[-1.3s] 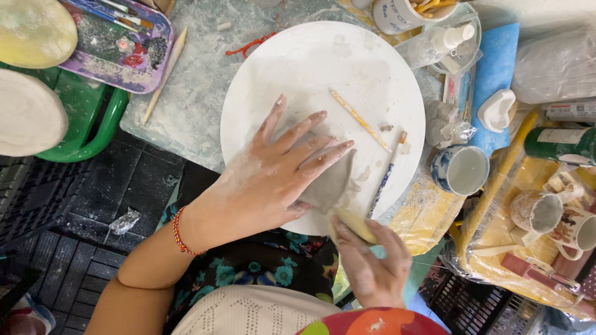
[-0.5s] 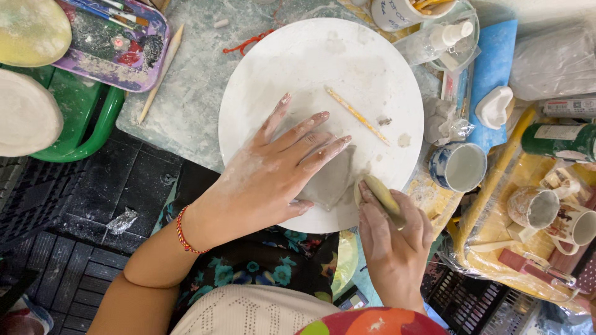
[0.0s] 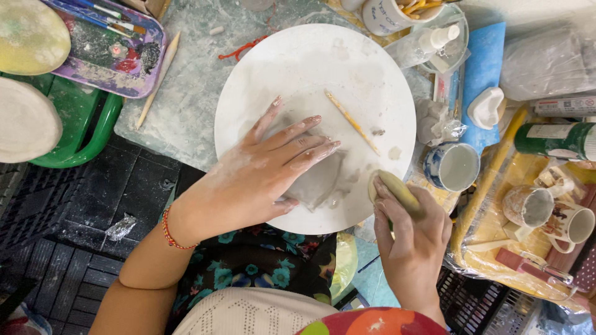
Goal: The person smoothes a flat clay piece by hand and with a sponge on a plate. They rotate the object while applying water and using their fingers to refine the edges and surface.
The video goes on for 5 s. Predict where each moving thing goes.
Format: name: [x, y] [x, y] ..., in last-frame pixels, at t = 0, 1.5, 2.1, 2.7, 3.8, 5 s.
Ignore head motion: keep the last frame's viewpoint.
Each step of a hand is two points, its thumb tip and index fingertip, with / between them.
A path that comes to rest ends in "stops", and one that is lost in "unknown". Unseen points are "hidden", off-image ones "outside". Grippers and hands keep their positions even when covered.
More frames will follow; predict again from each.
flat gray clay piece: [314, 174] [346, 163] [343, 166] [350, 155] [345, 163] [345, 162]
round yellow-green sponge: [396, 194] [376, 144] [378, 143] [346, 170] [433, 181] [440, 173]
left hand: [292, 207]/[335, 144] [301, 196]/[321, 136] [298, 195]/[318, 134] [295, 198]/[318, 136] [295, 202]/[315, 145] [295, 204]/[315, 145]
right hand: [378, 210]/[384, 200] [362, 160]/[372, 150] [359, 159]/[368, 145] [325, 190]/[329, 176] [434, 183]/[428, 141] [435, 163]/[452, 143]

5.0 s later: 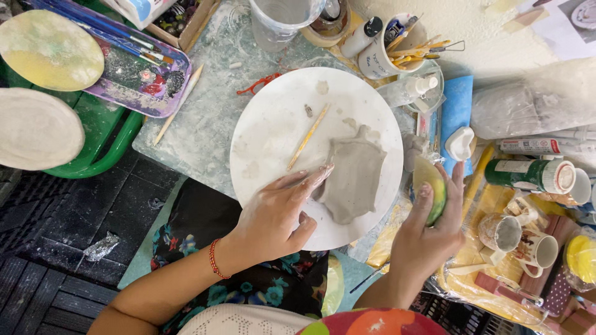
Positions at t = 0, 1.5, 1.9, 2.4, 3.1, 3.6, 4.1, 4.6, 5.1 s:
flat gray clay piece: [353, 179] [352, 182] [344, 194] [350, 195] [350, 189] [354, 185] [338, 197] [359, 194] [356, 195]
round yellow-green sponge: [428, 190] [383, 172] [379, 194] [399, 205] [364, 240] [333, 236] [349, 176] [410, 192] [380, 184]
left hand: [308, 215]/[329, 164] [311, 215]/[335, 163] [317, 221]/[338, 166] [330, 249]/[339, 177] [332, 238]/[339, 174] [327, 241]/[338, 173] [333, 240]/[331, 167] [359, 256]/[346, 176] [357, 235]/[345, 172]
right hand: [424, 182]/[437, 166] [363, 178]/[384, 158] [359, 202]/[380, 180] [376, 207]/[393, 188] [350, 244]/[356, 217] [327, 245]/[335, 223] [335, 183]/[345, 160] [419, 207]/[422, 176] [365, 189]/[375, 176]

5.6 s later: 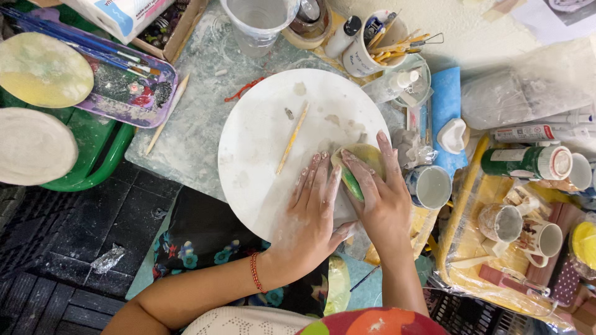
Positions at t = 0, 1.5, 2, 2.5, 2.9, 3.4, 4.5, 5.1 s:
round yellow-green sponge: [359, 171] [399, 214] [336, 224] [343, 190] [372, 204] [330, 224] [390, 214] [367, 204]
left hand: [354, 229]/[336, 167] [344, 235]/[328, 168] [335, 235]/[313, 174] [337, 238]/[306, 172] [331, 234]/[311, 172] [323, 241]/[313, 171] [329, 233]/[315, 170] [331, 232]/[317, 171]
right hand: [346, 182]/[349, 160] [385, 212]/[396, 198] [331, 237]/[330, 216] [328, 210]/[330, 187] [352, 210]/[361, 200] [330, 243]/[314, 221] [386, 228]/[373, 216] [347, 214]/[348, 199]

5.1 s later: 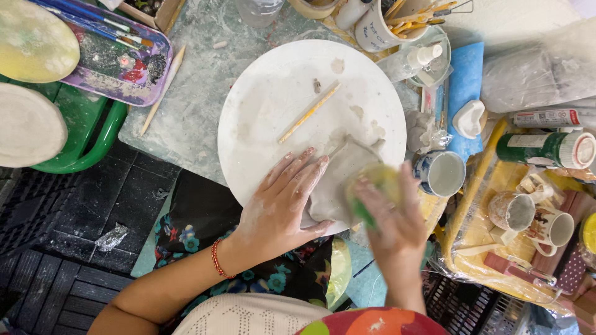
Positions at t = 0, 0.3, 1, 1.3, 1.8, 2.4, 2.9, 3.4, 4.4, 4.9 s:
flat gray clay piece: [341, 182] [339, 185] [334, 185] [337, 183] [347, 183] [342, 190] [348, 183] [348, 184] [348, 182] [354, 182]
round yellow-green sponge: [374, 195] [378, 183] [345, 192] [357, 198] [426, 218] [392, 109] [337, 102] stops
clay-stained blue paintbrush: [394, 261] [394, 261] [394, 261] [394, 261] [394, 261] hidden hidden hidden hidden [403, 250]
left hand: [335, 224]/[322, 160] [335, 223]/[321, 161] [335, 229]/[318, 163] [337, 228]/[319, 160] [332, 226]/[323, 163] [335, 231]/[322, 168] [333, 231]/[323, 168] [332, 229]/[323, 169] [334, 224]/[325, 168] [340, 224]/[332, 172]
right hand: [353, 204]/[354, 189] [361, 190]/[365, 174] [332, 208]/[329, 190] [346, 213]/[343, 193] [417, 209]/[437, 204] [380, 141]/[406, 93] [331, 236]/[324, 185] [334, 239]/[324, 199] [375, 246]/[356, 234] [404, 236]/[414, 243]

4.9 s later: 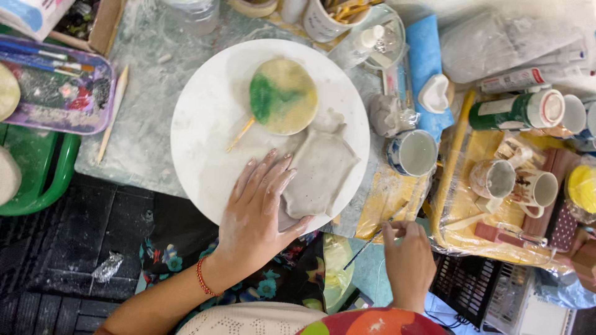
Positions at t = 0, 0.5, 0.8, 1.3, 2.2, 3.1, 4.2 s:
flat gray clay piece: [317, 175] [320, 173] [320, 175] [317, 176] [316, 179] [321, 217] [308, 216]
clay-stained blue paintbrush: [375, 235] [378, 231] [355, 233] [358, 220] [366, 188] stops
left hand: [312, 218]/[291, 168] [315, 216]/[295, 169] [310, 221]/[295, 169] [312, 227]/[288, 170] [306, 224]/[286, 172] [300, 276]/[282, 185] [272, 246]/[251, 189]
right hand: [386, 220]/[398, 225] [384, 224]/[383, 217] [358, 229]/[358, 204] [374, 202]/[378, 191] [399, 193]/[370, 197] [411, 228]/[398, 198] [349, 252]/[364, 226]

